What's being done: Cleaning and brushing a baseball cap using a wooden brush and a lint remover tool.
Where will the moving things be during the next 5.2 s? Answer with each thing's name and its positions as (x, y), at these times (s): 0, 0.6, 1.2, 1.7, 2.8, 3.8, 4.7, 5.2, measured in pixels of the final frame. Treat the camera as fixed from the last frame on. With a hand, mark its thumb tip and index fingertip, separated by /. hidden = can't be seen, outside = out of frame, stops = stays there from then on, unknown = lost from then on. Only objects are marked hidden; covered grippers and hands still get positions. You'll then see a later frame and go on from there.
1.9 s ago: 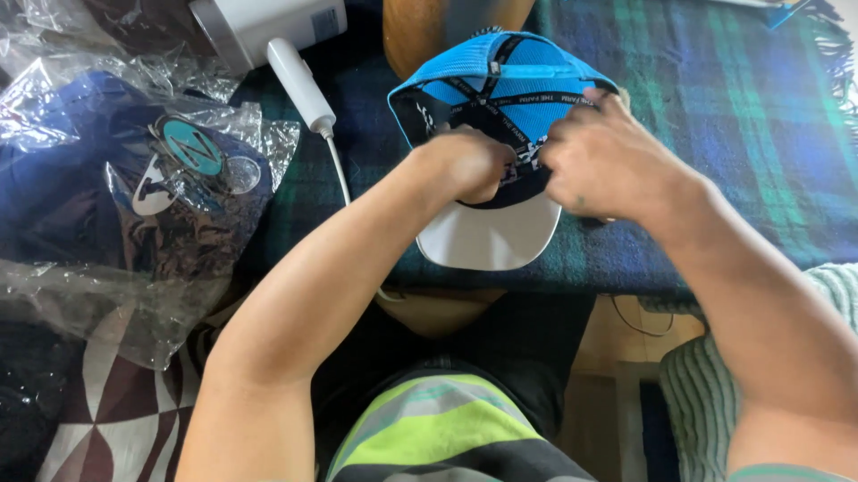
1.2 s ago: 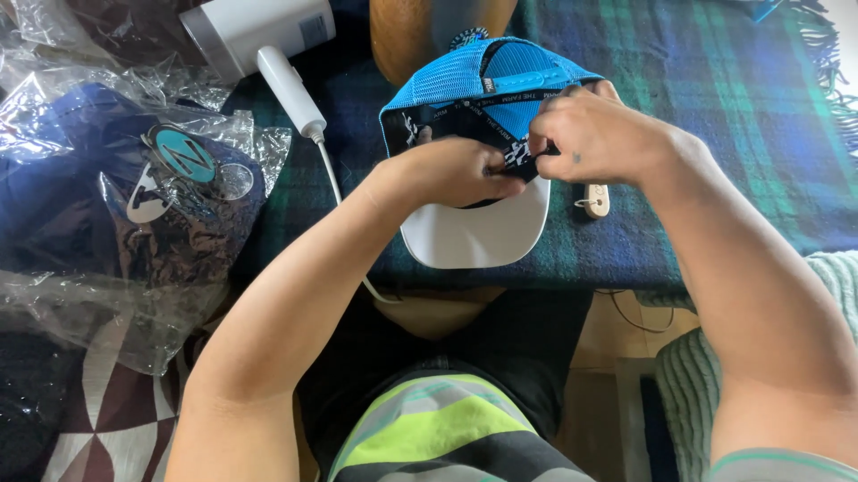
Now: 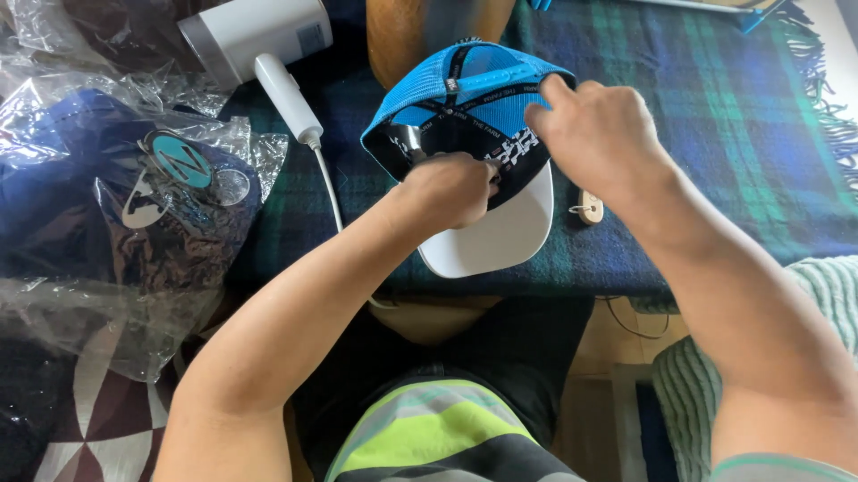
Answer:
blue and white baseball cap: (473, 147) (462, 159) (459, 154) (458, 155) (463, 150) (503, 16) outside outside
left hand: (490, 188)/(488, 177) (440, 191)/(412, 180) (420, 189)/(417, 175) (399, 185)/(414, 188) (405, 219)/(369, 172) outside outside outside
right hand: (571, 128)/(551, 117) (494, 187)/(505, 183) (466, 178)/(486, 173) (463, 175)/(486, 177) (470, 193)/(473, 166) outside outside outside

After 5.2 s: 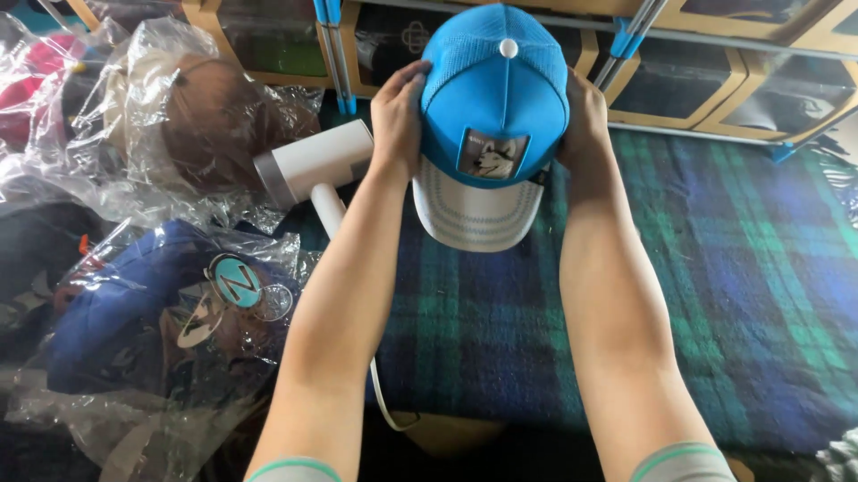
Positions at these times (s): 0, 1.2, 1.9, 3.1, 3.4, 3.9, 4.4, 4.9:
blue and white baseball cap: (491, 123) (504, 240) (489, 242) (494, 247) (496, 248) (492, 254) stops
wooden brush: (622, 288) (622, 288) (622, 288) (622, 288) (622, 288) (622, 288) (648, 271) (574, 181)
left hand: (417, 80)/(429, 63) (422, 173)/(447, 135) (431, 288)/(408, 254) (429, 145)/(451, 143) (431, 141)/(450, 160) (435, 138)/(456, 114) (452, 148)/(485, 129) (447, 167)/(460, 134)
right hand: (555, 73)/(552, 85) (625, 192)/(592, 154) (551, 291)/(557, 270) (543, 150)/(508, 134) (543, 145)/(511, 132) (623, 247)/(643, 241) (654, 292)/(663, 264) (596, 202)/(579, 204)

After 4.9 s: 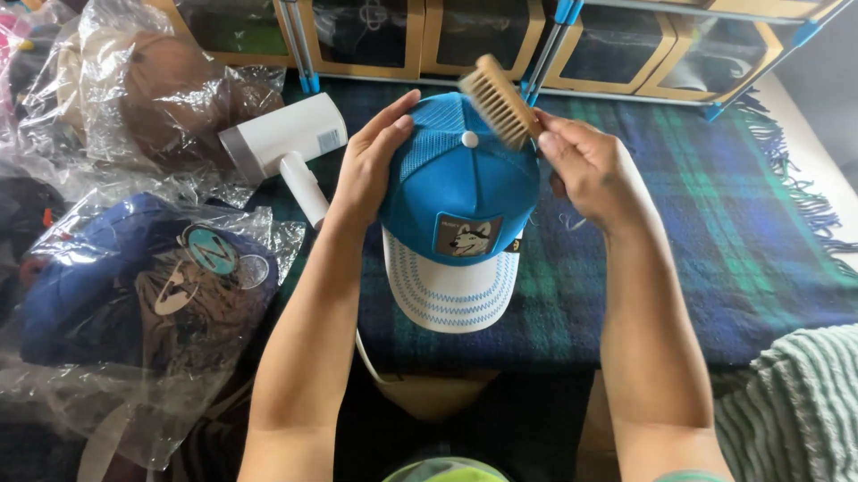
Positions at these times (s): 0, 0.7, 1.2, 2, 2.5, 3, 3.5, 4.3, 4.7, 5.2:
blue and white baseball cap: (459, 208) (461, 207) (457, 205) (455, 212) (459, 209) (459, 211) (459, 213) (455, 230) (458, 208) (455, 207)
wooden brush: (523, 123) (567, 241) (498, 212) (569, 220) (539, 238) (562, 195) (523, 133) (486, 90) (435, 89) (449, 84)
left hand: (410, 120)/(420, 93) (407, 120)/(415, 95) (406, 119)/(412, 95) (403, 118)/(411, 95) (404, 117)/(411, 95) (404, 119)/(410, 95) (399, 117)/(403, 102) (495, 124)/(485, 70) (430, 96)/(427, 80) (441, 73)/(414, 100)
right hand: (545, 146)/(532, 151) (557, 267)/(559, 238) (527, 239)/(511, 214) (571, 252)/(574, 223) (549, 271)/(556, 240) (570, 212)/(564, 193) (546, 159)/(537, 143) (485, 184)/(493, 143) (508, 189)/(502, 166) (508, 187)/(502, 165)

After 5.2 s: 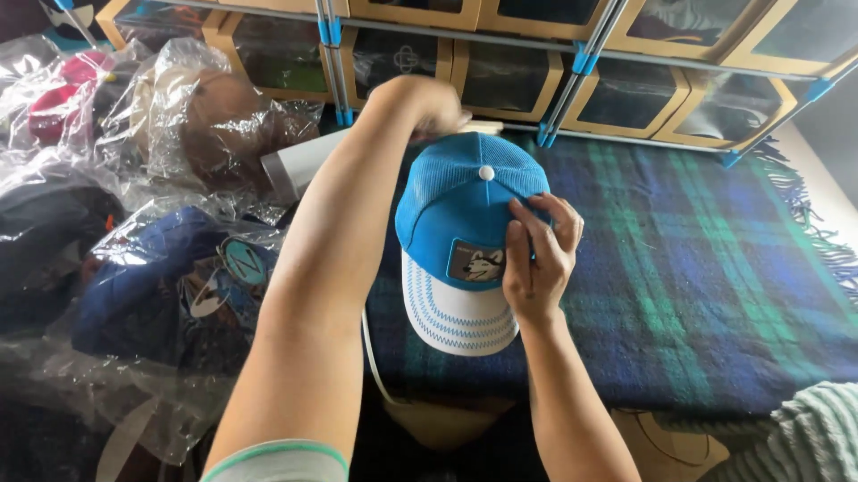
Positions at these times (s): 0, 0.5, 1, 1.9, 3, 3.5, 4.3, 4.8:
wooden brush: (469, 127) (465, 146) (419, 174) (405, 138) (398, 220) (382, 277) (423, 345) (464, 314)
left hand: (463, 117)/(437, 139) (455, 134)/(451, 147) (405, 197)/(392, 150) (408, 136)/(411, 129) (397, 249)/(394, 222) (390, 305)/(360, 270) (369, 341)/(416, 321) (426, 331)/(431, 328)
right hand: (518, 223)/(514, 203) (519, 137)/(511, 135) (513, 137)/(500, 128) (547, 145)/(532, 144) (533, 187)/(521, 168) (536, 218)/(541, 215) (446, 362)/(444, 339) (495, 329)/(503, 326)

